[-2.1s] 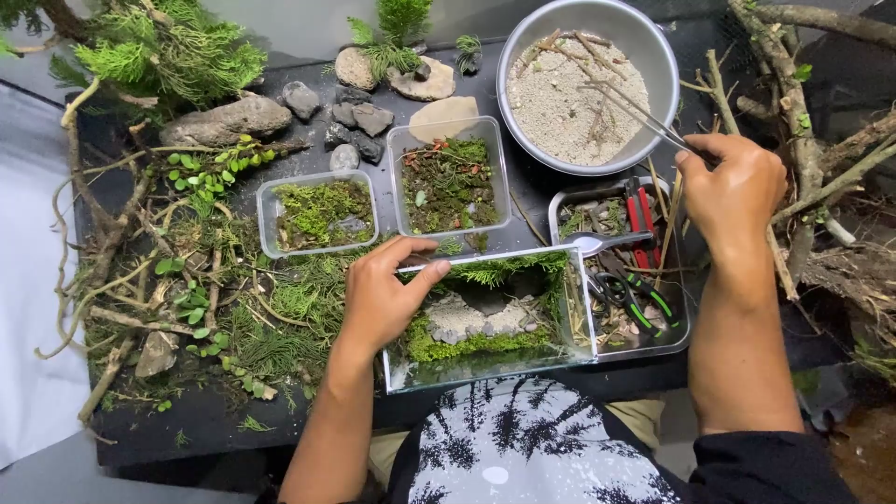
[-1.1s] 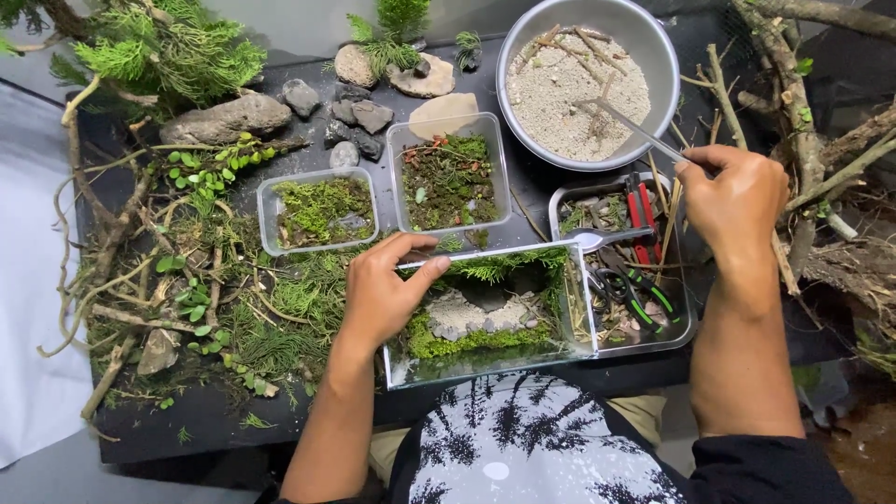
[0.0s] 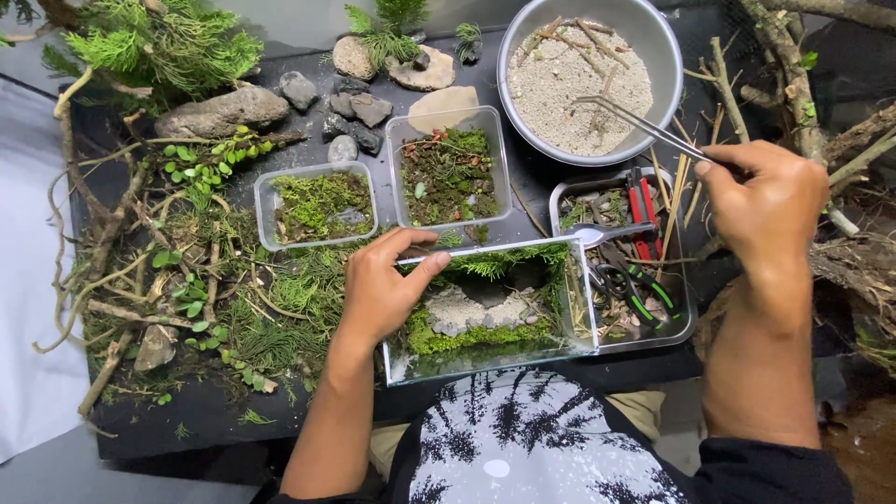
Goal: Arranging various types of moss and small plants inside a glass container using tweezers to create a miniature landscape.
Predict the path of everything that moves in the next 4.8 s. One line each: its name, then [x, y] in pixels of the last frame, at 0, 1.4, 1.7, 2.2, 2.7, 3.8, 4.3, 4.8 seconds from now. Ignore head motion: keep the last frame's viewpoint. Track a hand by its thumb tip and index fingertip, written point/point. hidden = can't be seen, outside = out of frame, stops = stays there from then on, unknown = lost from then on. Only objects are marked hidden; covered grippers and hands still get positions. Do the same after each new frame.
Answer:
long metal tweezers: [661, 133] [581, 282] [589, 292] [675, 124] [656, 131] stops
right hand: [704, 156]/[708, 143] [617, 289]/[622, 302] [634, 304]/[614, 289] [716, 146]/[724, 128] [684, 148]/[689, 134] [682, 153]/[684, 144] [683, 152]/[684, 143] [685, 146]/[691, 135]

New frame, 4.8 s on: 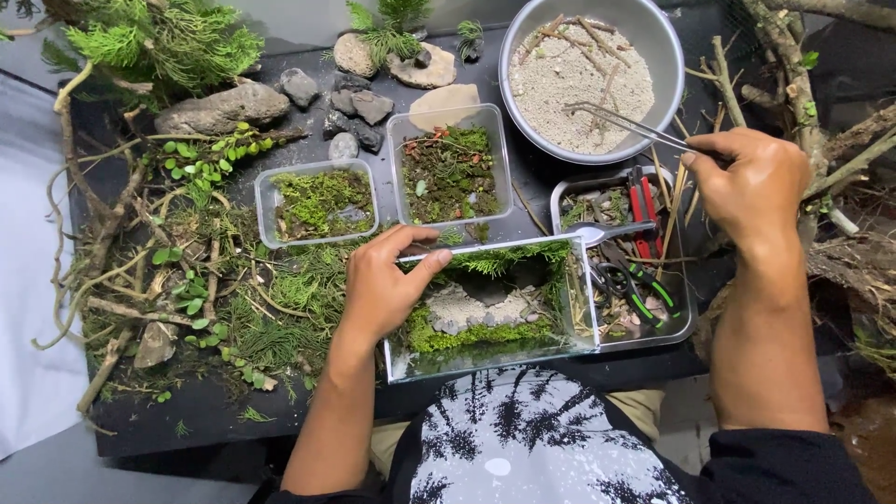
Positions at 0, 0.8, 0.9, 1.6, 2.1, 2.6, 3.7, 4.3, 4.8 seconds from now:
long metal tweezers: [650, 132] [656, 128] [661, 130] [572, 303] [560, 302] [552, 306] [617, 279] [676, 140] [671, 133]
right hand: [686, 145]/[692, 135] [698, 143]/[705, 133] [706, 150]/[713, 138] [618, 310]/[603, 299] [607, 305]/[597, 295] [604, 311]/[586, 299] [690, 299]/[678, 268] [720, 164]/[730, 148] [704, 155]/[710, 141]

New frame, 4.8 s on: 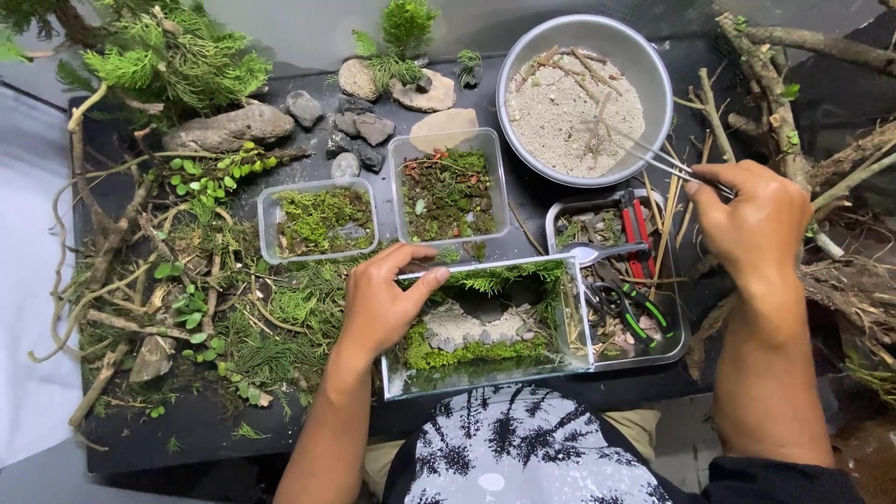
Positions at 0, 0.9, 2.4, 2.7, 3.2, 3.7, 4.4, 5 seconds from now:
long metal tweezers: [661, 158] [635, 131] [630, 136] [626, 169] [621, 167] [645, 203] [579, 307] [541, 310]
right hand: [692, 179]/[698, 166] [668, 147]/[665, 138] [656, 156]/[659, 142] [667, 187]/[666, 177] [664, 186]/[665, 177] [723, 221]/[717, 203] [620, 313]/[619, 301] [582, 313]/[587, 322]

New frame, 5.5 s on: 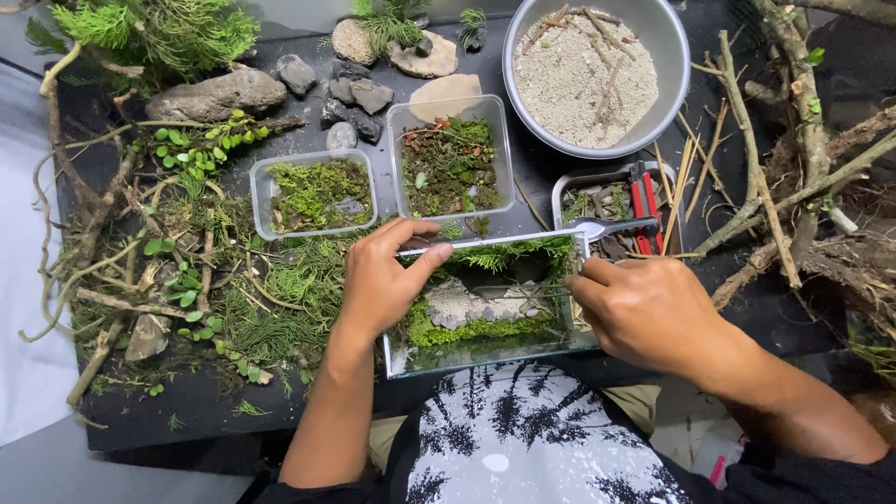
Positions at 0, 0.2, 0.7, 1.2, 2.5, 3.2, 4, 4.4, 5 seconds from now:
long metal tweezers: [540, 290] [544, 288] [533, 286] [538, 283] [631, 116] [613, 124] [580, 267] [529, 274] [531, 276]
right hand: [588, 293]/[592, 306] [591, 293]/[592, 304] [576, 290]/[573, 298] [581, 293]/[576, 290] [661, 132]/[663, 121] [653, 143]/[653, 132] [665, 281]/[650, 257] [577, 279]/[569, 278] [577, 279]/[572, 280]

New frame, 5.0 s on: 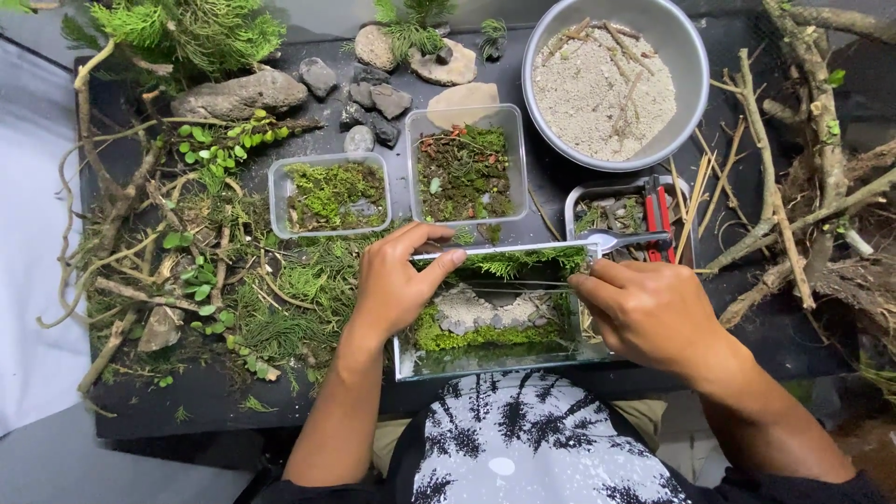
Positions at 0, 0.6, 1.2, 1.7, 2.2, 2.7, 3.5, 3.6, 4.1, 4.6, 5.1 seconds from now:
long metal tweezers: [542, 287] [667, 251] [645, 157] [643, 156] [569, 195] [530, 181] [622, 243] [604, 276] [572, 302] [555, 302] [581, 279]
left hand: [462, 252]/[453, 239] [462, 253]/[453, 233] [462, 252]/[454, 234] [452, 244]/[454, 232] [418, 232]/[429, 228] stops
right hand: [588, 293]/[582, 293] [706, 273]/[700, 250] [673, 213]/[677, 195] [672, 214]/[678, 195] [607, 211]/[607, 195] [570, 184]/[565, 187] [676, 255]/[669, 237] [683, 286]/[671, 267] [622, 309]/[608, 295] [598, 304]/[589, 299] [627, 288]/[618, 275]

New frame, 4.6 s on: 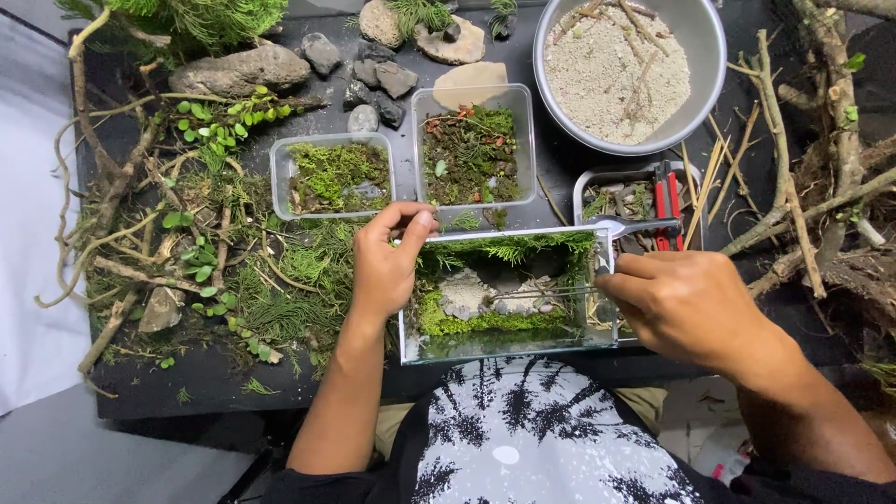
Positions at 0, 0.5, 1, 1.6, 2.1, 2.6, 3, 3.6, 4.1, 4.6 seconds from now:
long metal tweezers: [564, 290] [592, 267] [584, 269] [587, 262] stops
right hand: [609, 292]/[600, 287] [639, 276]/[631, 264] [627, 274]/[619, 264] [629, 270]/[619, 258] [629, 274]/[624, 271] [633, 276]/[626, 260] [634, 275]/[628, 269] [641, 276]/[632, 265] [637, 279]/[627, 264] [631, 272]/[623, 261]

